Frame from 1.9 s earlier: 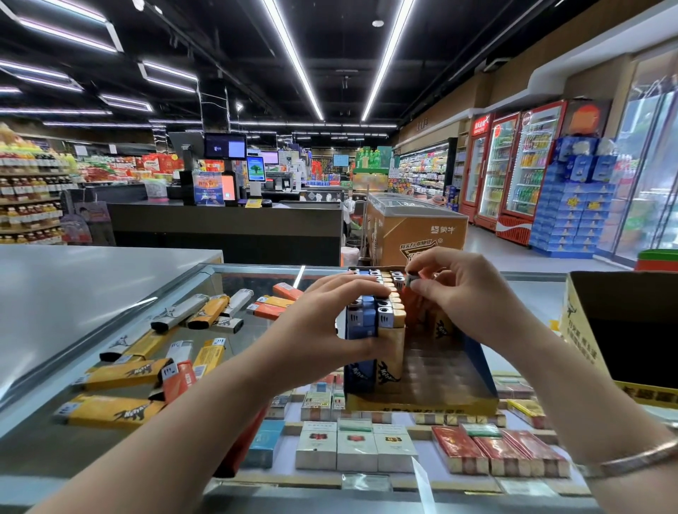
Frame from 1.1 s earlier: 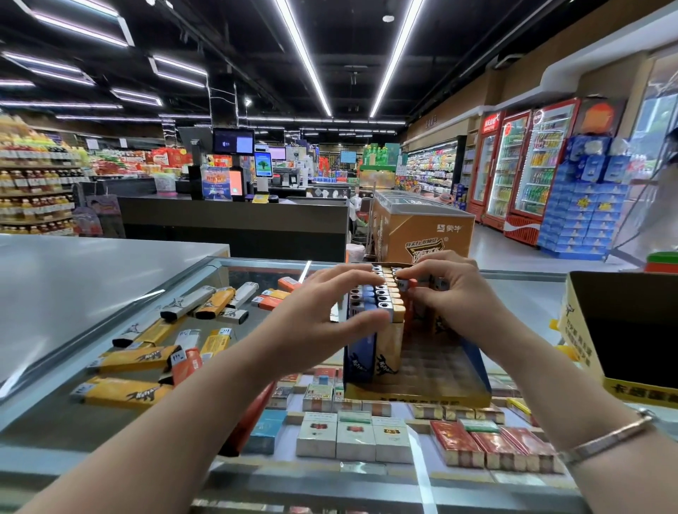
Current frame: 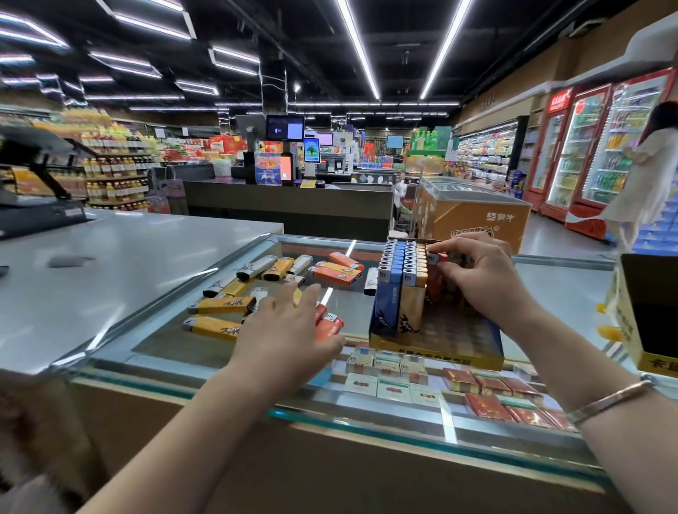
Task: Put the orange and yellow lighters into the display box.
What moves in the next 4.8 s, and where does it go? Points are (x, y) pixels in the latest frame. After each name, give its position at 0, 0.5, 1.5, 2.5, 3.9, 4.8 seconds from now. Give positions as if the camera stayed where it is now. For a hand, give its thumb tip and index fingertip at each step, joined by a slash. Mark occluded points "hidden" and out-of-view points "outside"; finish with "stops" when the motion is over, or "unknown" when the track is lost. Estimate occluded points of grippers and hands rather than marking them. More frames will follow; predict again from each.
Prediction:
orange lighter: (319, 314) (301, 312) (262, 310) (308, 280) (362, 201) (399, 225)
orange lighter: (328, 329) (342, 322) (266, 304) (306, 275) (363, 191) (351, 206)
yellow lighter: (214, 327) (214, 327) hidden (287, 319) (467, 227) (472, 277)
left hand: (344, 335)/(321, 279) (338, 338)/(336, 303) (258, 338)/(262, 319) (316, 296)/(312, 291) (378, 209)/(373, 197) (380, 203)/(374, 211)
right hand: (437, 259)/(427, 246) (438, 259)/(427, 245) (438, 257)/(427, 245) (437, 257)/(425, 245) (482, 220)/(492, 200) (470, 252)/(461, 244)

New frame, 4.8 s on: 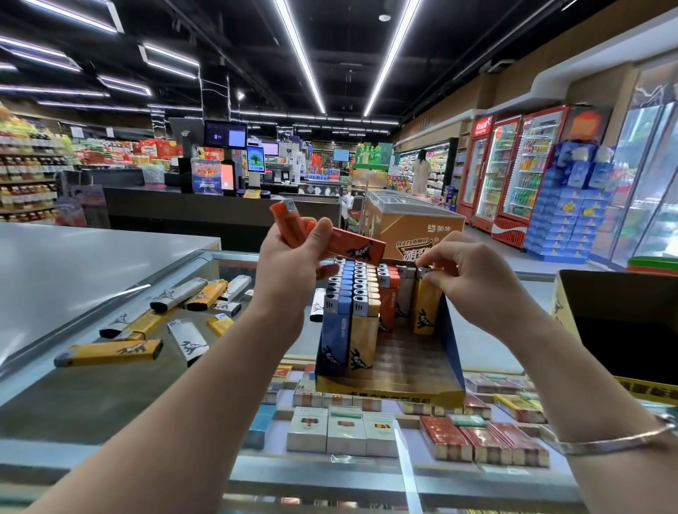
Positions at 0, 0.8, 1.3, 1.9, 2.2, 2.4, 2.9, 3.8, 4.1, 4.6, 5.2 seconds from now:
orange lighter: (347, 245) (361, 250) (368, 251) (402, 263) (399, 296) (391, 304) (389, 308) (388, 308) hidden hidden hidden
orange lighter: (289, 224) (309, 226) (314, 225) (318, 224) (334, 240) (334, 240) (335, 240) (417, 240) (404, 288) (389, 311) (379, 316)
left hand: (325, 219)/(319, 228) (342, 225)/(331, 232) (350, 226)/(336, 229) (348, 221)/(356, 228) (357, 243)/(364, 252) (355, 243)/(362, 254) (356, 241)/(364, 256) (385, 271)/(391, 247) (384, 321)/(390, 281) (383, 331)/(393, 281) (313, 273)/(315, 254)
right hand: (422, 273)/(413, 263) (429, 279)/(418, 274) (413, 269)/(408, 265) (391, 272)/(383, 219) (388, 272)/(394, 258) (380, 287)/(383, 273) (388, 290)/(373, 280) (445, 230)/(444, 211) (409, 261)/(403, 246) (390, 291)/(383, 291) (394, 298)/(396, 278)

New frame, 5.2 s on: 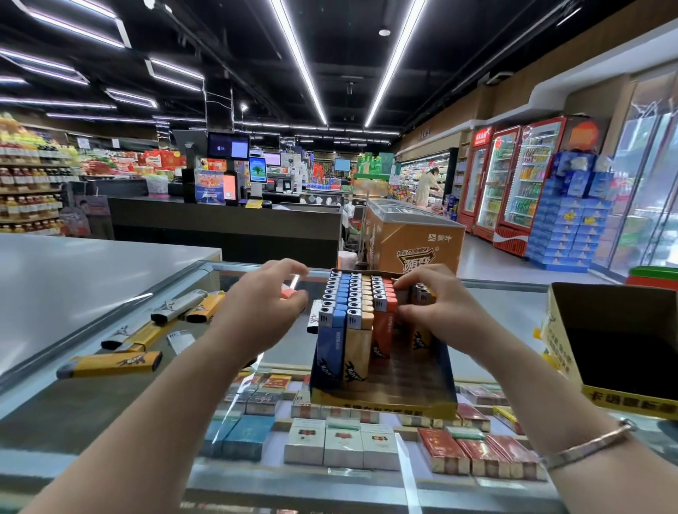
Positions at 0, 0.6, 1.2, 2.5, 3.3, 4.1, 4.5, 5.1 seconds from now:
yellow lighter: (110, 365) (110, 365) hidden hidden hidden (295, 290) hidden hidden
yellow lighter: (224, 342) (224, 342) (224, 342) (295, 304) (261, 233) (269, 217) (286, 238) (311, 260)
white lighter: (181, 341) (181, 341) (181, 341) hidden (263, 281) (297, 250) hidden hidden
orange lighter: (259, 310) (259, 310) (259, 310) hidden (285, 272) (343, 243) (380, 253) (372, 327)
left hand: (309, 286)/(312, 267) (265, 343)/(231, 321) (178, 341)/(174, 326) (283, 313)/(293, 296) (296, 260)/(288, 243) (311, 232)/(304, 221) (312, 249)/(302, 237) (326, 271)/(324, 244)
right hand: (389, 310)/(390, 290) (380, 310)/(381, 290) (380, 308)/(379, 290) (379, 307)/(378, 292) (386, 289)/(389, 270) (355, 289)/(348, 259) (397, 247)/(397, 240) (361, 308)/(370, 290)

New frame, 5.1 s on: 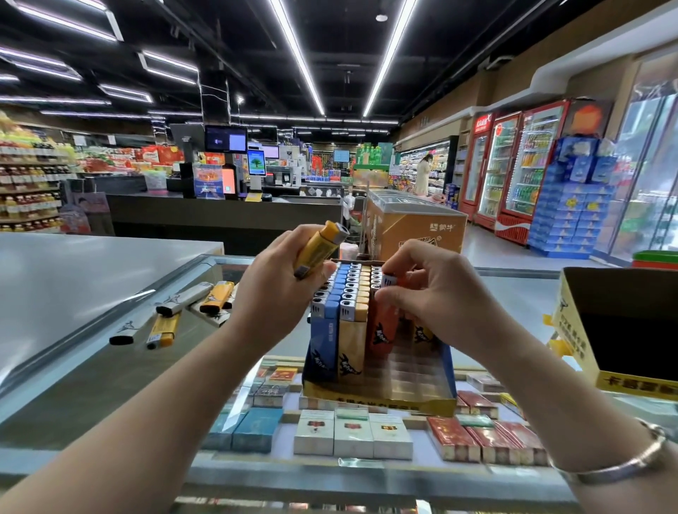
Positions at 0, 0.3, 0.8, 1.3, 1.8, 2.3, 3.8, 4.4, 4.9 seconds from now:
yellow lighter: (318, 249) (318, 249) (350, 268) (364, 258) (428, 259) (427, 310) (425, 322) stops
white lighter: hidden hidden hidden hidden (325, 255) (329, 259) (388, 265) (421, 255) (404, 294)
left hand: (333, 261)/(331, 233) (337, 261)/(334, 238) (336, 264)/(356, 238) (340, 272)/(352, 217) (343, 261)/(341, 244) (351, 265)/(355, 244) (372, 278)/(372, 258) (339, 243)/(340, 223) (352, 243)/(335, 218)
right hand: (370, 297)/(380, 279) (378, 305)/(376, 300) (373, 267)/(374, 260) (398, 265)/(381, 246) (449, 238)/(446, 242) (426, 296)/(417, 283) (411, 244)/(431, 241) (432, 232)/(429, 214) (400, 272)/(389, 261)

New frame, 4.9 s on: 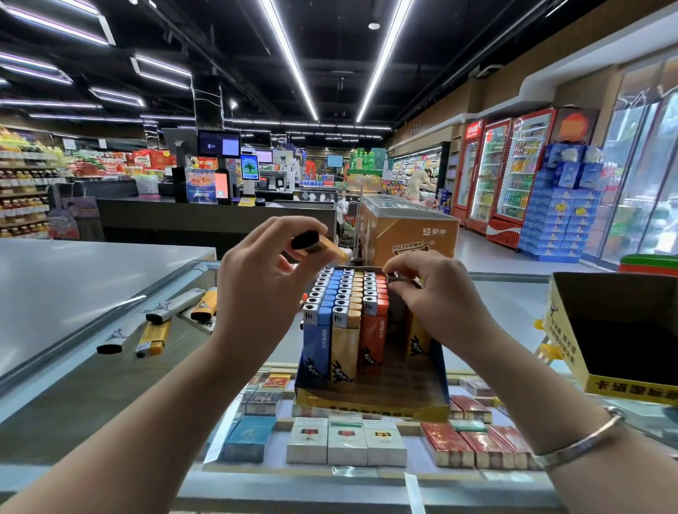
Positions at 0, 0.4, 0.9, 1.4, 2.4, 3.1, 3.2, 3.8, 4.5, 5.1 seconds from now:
yellow lighter: (321, 247) (328, 242) (353, 258) (371, 262) (424, 331) (419, 338) stops
yellow lighter: (206, 305) (206, 305) (206, 305) (206, 305) (206, 305) (224, 300) (227, 299) (237, 296) (248, 298) (309, 262)
white lighter: (231, 298) (231, 298) (231, 298) (231, 298) (231, 298) hidden hidden hidden (246, 287) (338, 235)
white lighter: (175, 305) (175, 305) (175, 305) (175, 305) (175, 305) (175, 305) (175, 305) hidden hidden (309, 245)
left hand: (343, 250)/(327, 225) (331, 248)/(312, 233) (351, 264)/(329, 258) (347, 262)/(354, 260) (383, 323)/(387, 293) (283, 266)/(281, 255) (268, 287)/(254, 269) (250, 301)/(228, 287) (237, 308)/(233, 301) (332, 267)/(325, 254)
right hand: (392, 278)/(381, 267) (392, 277)/(381, 268) (388, 261)/(386, 236) (396, 275)/(390, 248) (393, 314)/(412, 302) (379, 314)/(392, 290) (379, 311)/(393, 290) (378, 310)/(392, 286) (378, 311)/(392, 292) (380, 283)/(387, 257)

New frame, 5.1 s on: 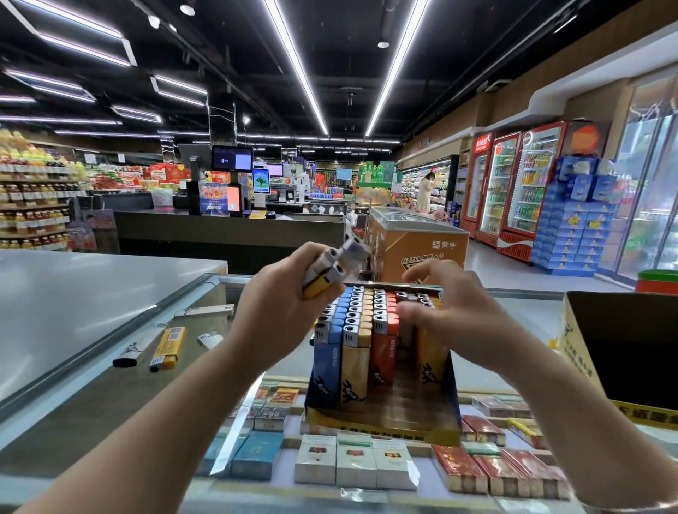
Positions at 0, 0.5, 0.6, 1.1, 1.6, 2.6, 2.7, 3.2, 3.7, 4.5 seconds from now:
yellow lighter: (321, 282) (337, 292) (336, 287) hidden hidden hidden hidden (403, 275) (435, 344) (432, 363)
white lighter: (350, 255) (410, 265) (425, 266) (420, 285) (405, 323) (405, 334) stops
white lighter: (321, 266) (337, 275) (330, 273) (338, 275) (343, 281) (350, 297) (351, 298) (345, 291) (350, 313) (353, 312)
left hand: (343, 285)/(337, 272) (369, 290)/(362, 263) (372, 289)/(351, 262) (358, 279)/(343, 273) (362, 286)/(355, 277) (386, 307)/(353, 289) (384, 303)/(351, 289) (373, 295)/(359, 286) (395, 336)/(375, 311) (393, 334)/(372, 313)
right hand: (390, 301)/(398, 275) (429, 254)/(435, 240) (445, 248)/(460, 239) (427, 267)/(418, 247) (399, 299)/(389, 286) (374, 293)/(364, 272) (376, 297)/(365, 282) (441, 259)/(432, 245) (417, 302)/(416, 300) (412, 333)/(410, 330)

